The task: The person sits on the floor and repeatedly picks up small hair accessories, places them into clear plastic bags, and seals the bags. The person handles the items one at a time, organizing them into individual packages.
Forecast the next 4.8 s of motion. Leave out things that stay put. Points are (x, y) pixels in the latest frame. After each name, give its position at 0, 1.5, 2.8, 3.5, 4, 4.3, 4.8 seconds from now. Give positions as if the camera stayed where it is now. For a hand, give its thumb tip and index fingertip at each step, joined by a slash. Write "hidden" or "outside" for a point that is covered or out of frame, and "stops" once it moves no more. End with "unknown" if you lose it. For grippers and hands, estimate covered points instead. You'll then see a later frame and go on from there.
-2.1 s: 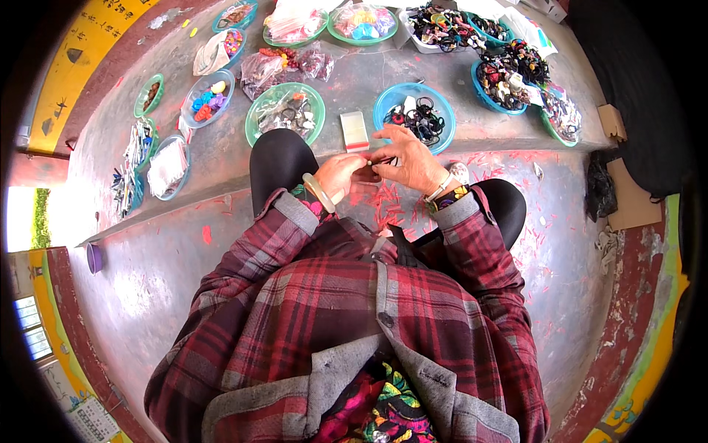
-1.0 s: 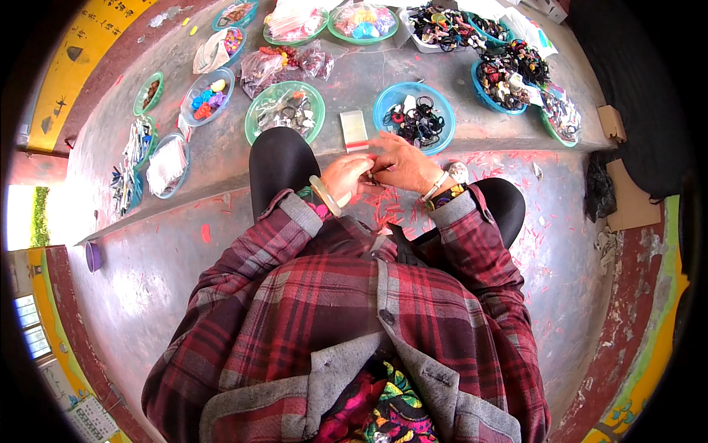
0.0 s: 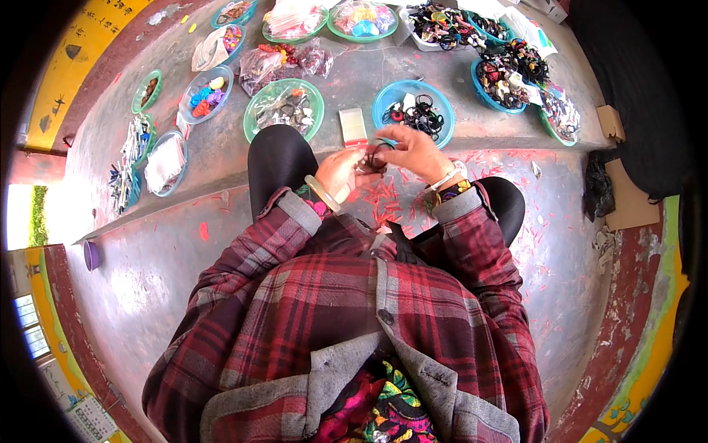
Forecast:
black hair tie: (377, 156) (374, 157) (380, 165) (379, 169) (379, 175) stops
right hand: (385, 158)/(376, 144) (388, 155)/(386, 148) (384, 158)/(387, 155) (391, 158)/(387, 152) (388, 158)/(383, 151) (386, 158)/(379, 154) (379, 166)/(373, 161)

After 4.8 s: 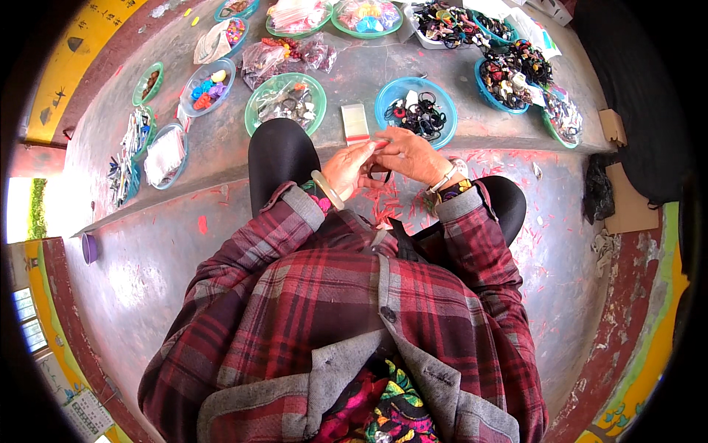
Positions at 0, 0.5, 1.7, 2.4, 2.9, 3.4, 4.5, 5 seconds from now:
black hair tie: (379, 173) (377, 160) (379, 156) (378, 156) (377, 158) (372, 158) hidden hidden
clear plastic bag with red strip: (378, 165) (375, 152) (377, 148) (376, 147) (376, 148) (370, 152) hidden hidden
left hand: (372, 143)/(388, 143) (358, 131)/(379, 131) (360, 140)/(372, 139) (358, 137)/(369, 134) (356, 136)/(366, 136) (369, 144)/(378, 140) (367, 165)/(373, 160) (364, 170)/(368, 168)
right hand: (381, 162)/(374, 156) (384, 142)/(379, 140) (388, 137)/(386, 137) (391, 131)/(386, 135) (392, 131)/(387, 139) (380, 144)/(378, 140) (377, 163)/(380, 161) (370, 168)/(372, 164)

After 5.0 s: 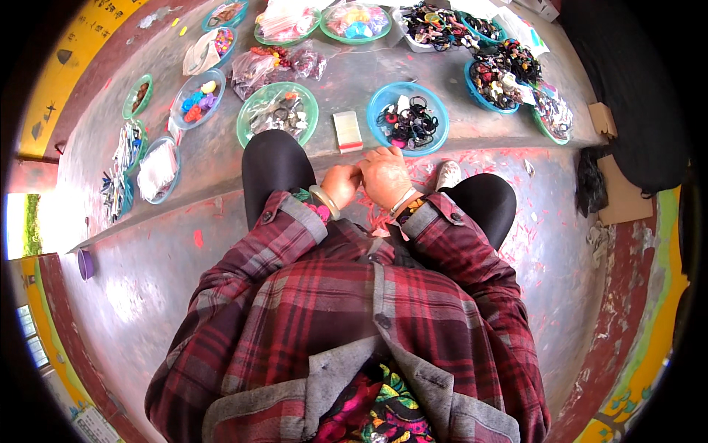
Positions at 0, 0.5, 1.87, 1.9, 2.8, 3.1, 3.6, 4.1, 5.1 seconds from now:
clear plastic bag with red strip: hidden hidden (364, 168) (364, 168) (346, 161) stops
left hand: (360, 178)/(363, 176) (361, 175)/(365, 174) (366, 166)/(375, 164) (366, 166)/(375, 164) (339, 149)/(344, 147) (338, 148)/(343, 145) (341, 148)/(347, 147) stops
right hand: (366, 176)/(367, 172) (367, 173)/(368, 170) (376, 160)/(377, 158) (377, 159)/(377, 157) (401, 148)/(400, 149) (390, 164)/(391, 162) (387, 174)/(383, 174) (387, 180)/(376, 165) (390, 169)/(376, 153)

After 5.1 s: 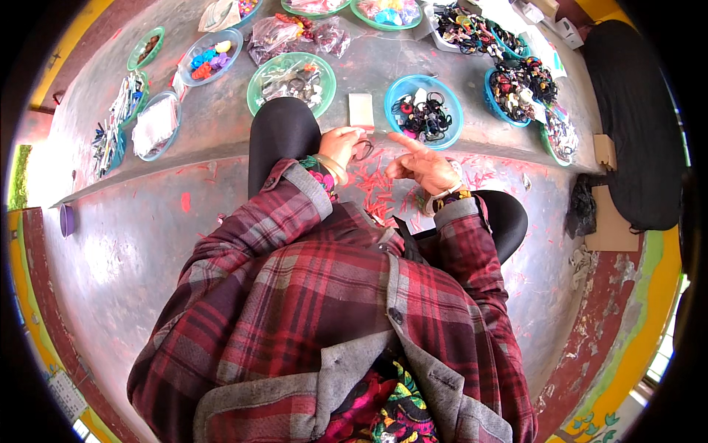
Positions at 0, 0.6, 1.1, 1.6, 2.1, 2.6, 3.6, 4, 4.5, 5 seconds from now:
black hair tie: (362, 150) (360, 149) (385, 158) (388, 164) (386, 166) (386, 165) (387, 165) (388, 163) (392, 156) (269, 80)
clear plastic bag with red strip: (362, 145) (361, 145) (384, 154) (387, 161) (385, 162) (385, 163) (385, 163) (387, 160) (392, 153) (275, 70)
left hand: (358, 129)/(364, 130) (356, 128)/(362, 129) (373, 136)/(380, 137) (378, 143)/(382, 144) (373, 140)/(380, 138) (376, 137)/(383, 142) (379, 142)/(387, 146) (375, 138)/(386, 144) (379, 140)/(387, 139) (252, 68)/(261, 65)
right hand: (407, 157)/(393, 139) (416, 140)/(403, 140) (399, 147)/(395, 144) (398, 146)/(395, 145) (401, 148)/(395, 145) (398, 149)/(393, 147) (393, 145)/(391, 144) (401, 141)/(399, 142) (410, 136)/(405, 142) (433, 128)/(423, 136)

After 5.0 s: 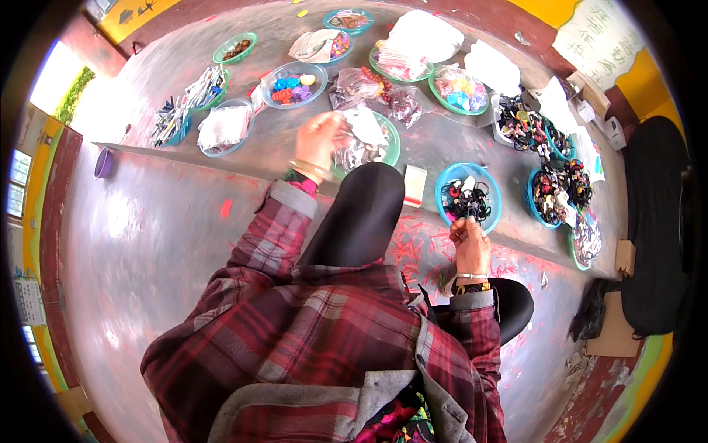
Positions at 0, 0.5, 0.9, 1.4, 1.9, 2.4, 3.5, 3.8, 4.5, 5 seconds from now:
black hair tie: (348, 135) (330, 149) (339, 152) hidden hidden hidden hidden hidden hidden hidden
clear plastic bag with red strip: (356, 127) (332, 149) (341, 152) hidden hidden hidden hidden hidden hidden hidden
stack of clear plastic bags: (414, 185) (414, 185) (414, 185) (414, 185) (414, 185) (419, 183) (431, 238) stops
left hand: (338, 119)/(345, 118) (314, 142)/(318, 139) (317, 142)/(315, 138) (423, 132)/(427, 138) (410, 192)/(397, 187) (409, 192)/(399, 184) (425, 228)/(429, 227) stops
right hand: (473, 219)/(462, 224) (451, 220)/(443, 228) (444, 224)/(435, 232) (422, 231)/(416, 239) (408, 248)/(408, 252) (404, 252)/(405, 256) (441, 223)/(440, 222) (443, 225)/(447, 229) (443, 226)/(448, 230) (439, 224)/(442, 227)

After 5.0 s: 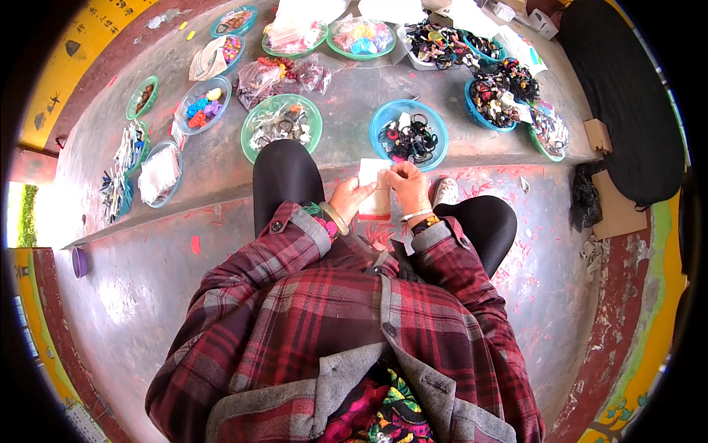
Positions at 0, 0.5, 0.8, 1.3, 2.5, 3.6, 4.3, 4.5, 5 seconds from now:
stack of clear plastic bags: (374, 189) (371, 186) (373, 189) (376, 191) (373, 196) (372, 198) (351, 141) stops
clear plastic bag with red strip: hidden hidden hidden hidden (379, 198) (393, 206) (403, 189) (404, 184) (382, 161)
left hand: (373, 184)/(375, 184) (369, 182)/(376, 178) (373, 187)/(378, 183) (375, 189)/(381, 185) (380, 202)/(388, 188) (376, 203)/(382, 189) (346, 148)/(341, 140) (337, 149)/(332, 144) (382, 166)/(387, 164)
right hand: (384, 172)/(389, 174) (380, 182)/(382, 178) (378, 184)/(381, 179) (380, 182)/(380, 183) (385, 186)/(386, 179) (405, 165)/(407, 167) (417, 161)/(415, 164) (412, 160)/(409, 162) (405, 161)/(404, 160)

